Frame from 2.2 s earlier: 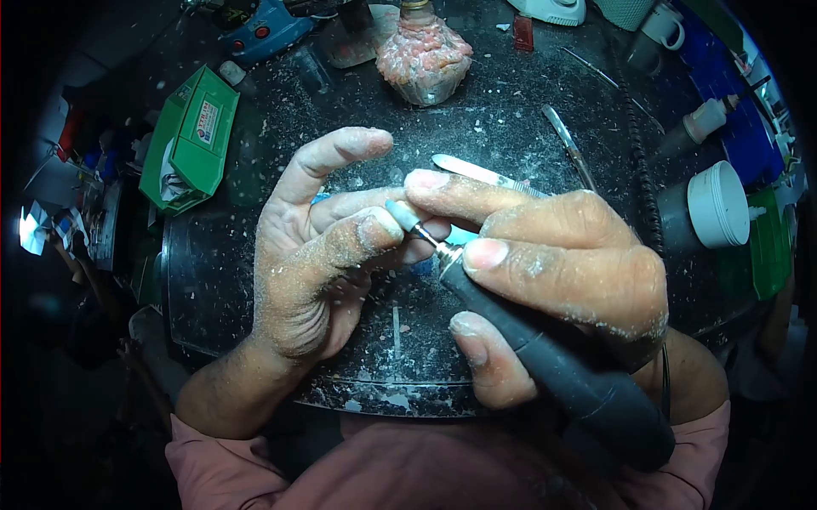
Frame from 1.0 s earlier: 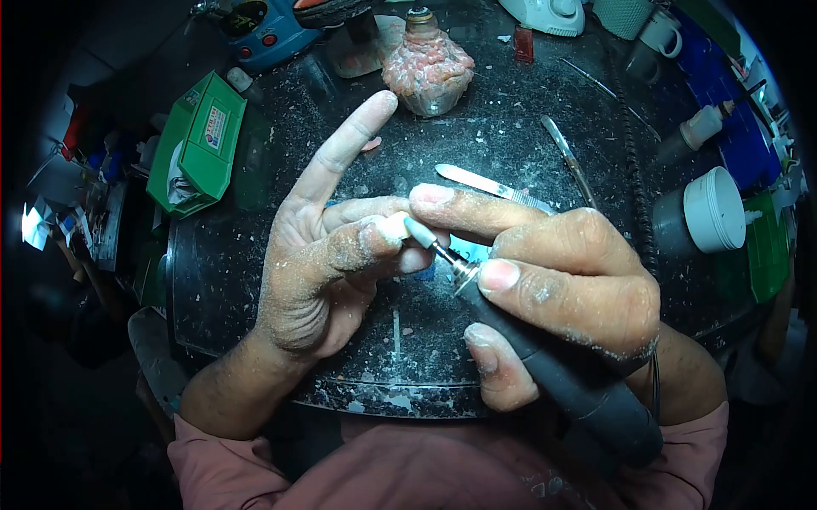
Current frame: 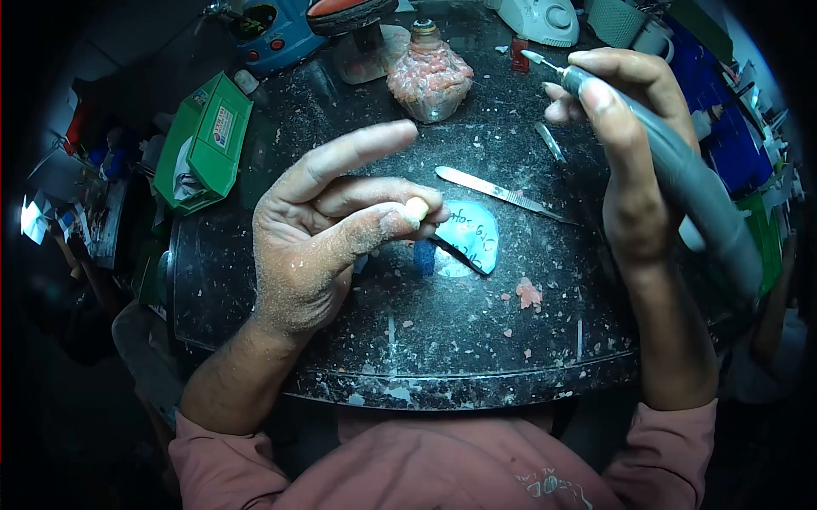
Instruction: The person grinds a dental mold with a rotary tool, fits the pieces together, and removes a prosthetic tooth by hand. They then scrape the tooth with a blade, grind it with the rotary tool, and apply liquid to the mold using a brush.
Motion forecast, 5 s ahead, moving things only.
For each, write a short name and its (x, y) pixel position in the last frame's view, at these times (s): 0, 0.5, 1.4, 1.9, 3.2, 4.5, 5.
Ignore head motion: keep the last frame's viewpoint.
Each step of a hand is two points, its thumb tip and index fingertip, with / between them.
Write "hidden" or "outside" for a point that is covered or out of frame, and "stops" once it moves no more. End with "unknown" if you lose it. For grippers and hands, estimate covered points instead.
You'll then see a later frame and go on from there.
dark grey rotary handpiece: (666, 159) (584, 99) (563, 95) stops
small white prosthetic tooth: (416, 208) (367, 137) (359, 137) hidden (401, 193) stops
blue horseshoe-shaped dental mold: (360, 263) (360, 263) hidden hidden (331, 262) (329, 266) (262, 125)
long dark-handled wax knife: (555, 149) (555, 149) (555, 149) (555, 149) (482, 93) (547, 3) (516, 123)
left hand: (401, 209)/(388, 120) (319, 146)/(357, 127) (318, 149)/(359, 137) (386, 195)/(375, 193) (310, 242)/(309, 211) (313, 257)/(303, 214) (272, 123)/(308, 93)
right hand: (605, 83)/(586, 71) (581, 124)/(607, 148) (573, 119)/(606, 136) (556, 155)/(598, 167) (492, 45)/(492, 63) outside (505, 46)/(538, 36)

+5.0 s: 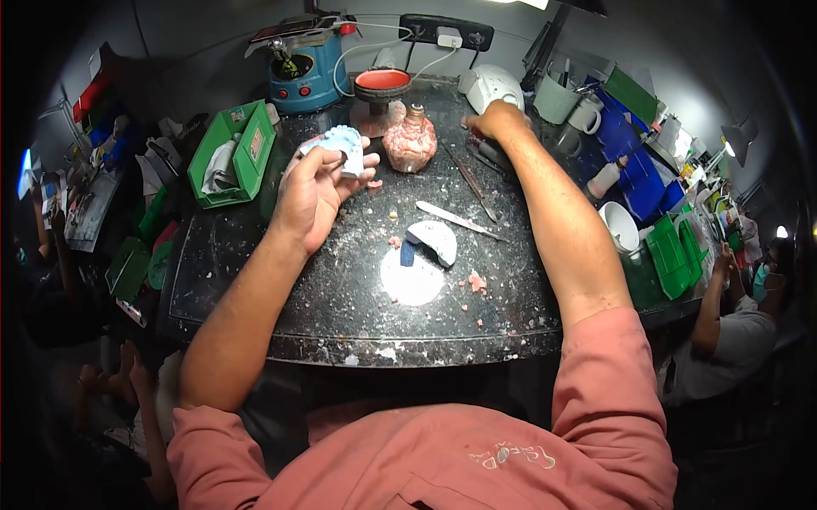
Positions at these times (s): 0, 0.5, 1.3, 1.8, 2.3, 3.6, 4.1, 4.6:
blue horseshoe-shaped dental mold: (336, 147) (334, 145) (333, 162) (343, 169) (352, 172) (341, 172) (496, 230) hidden
long dark-handled wax knife: (470, 180) (473, 202) (417, 272) (412, 269) (412, 268) hidden (522, 255) (522, 255)
left hand: (333, 148)/(350, 136) (299, 143)/(349, 128) (295, 141)/(354, 134) (301, 149)/(356, 134) (320, 159)/(366, 145) (351, 164)/(360, 150) (524, 242)/(529, 199) (597, 207)/(583, 179)
right hand: (468, 123)/(493, 116) (452, 184)/(478, 186) (395, 267)/(377, 225) (386, 252)/(377, 220) (386, 250)/(379, 209) (487, 262)/(506, 242) (596, 157)/(609, 171) (596, 159)/(602, 164)

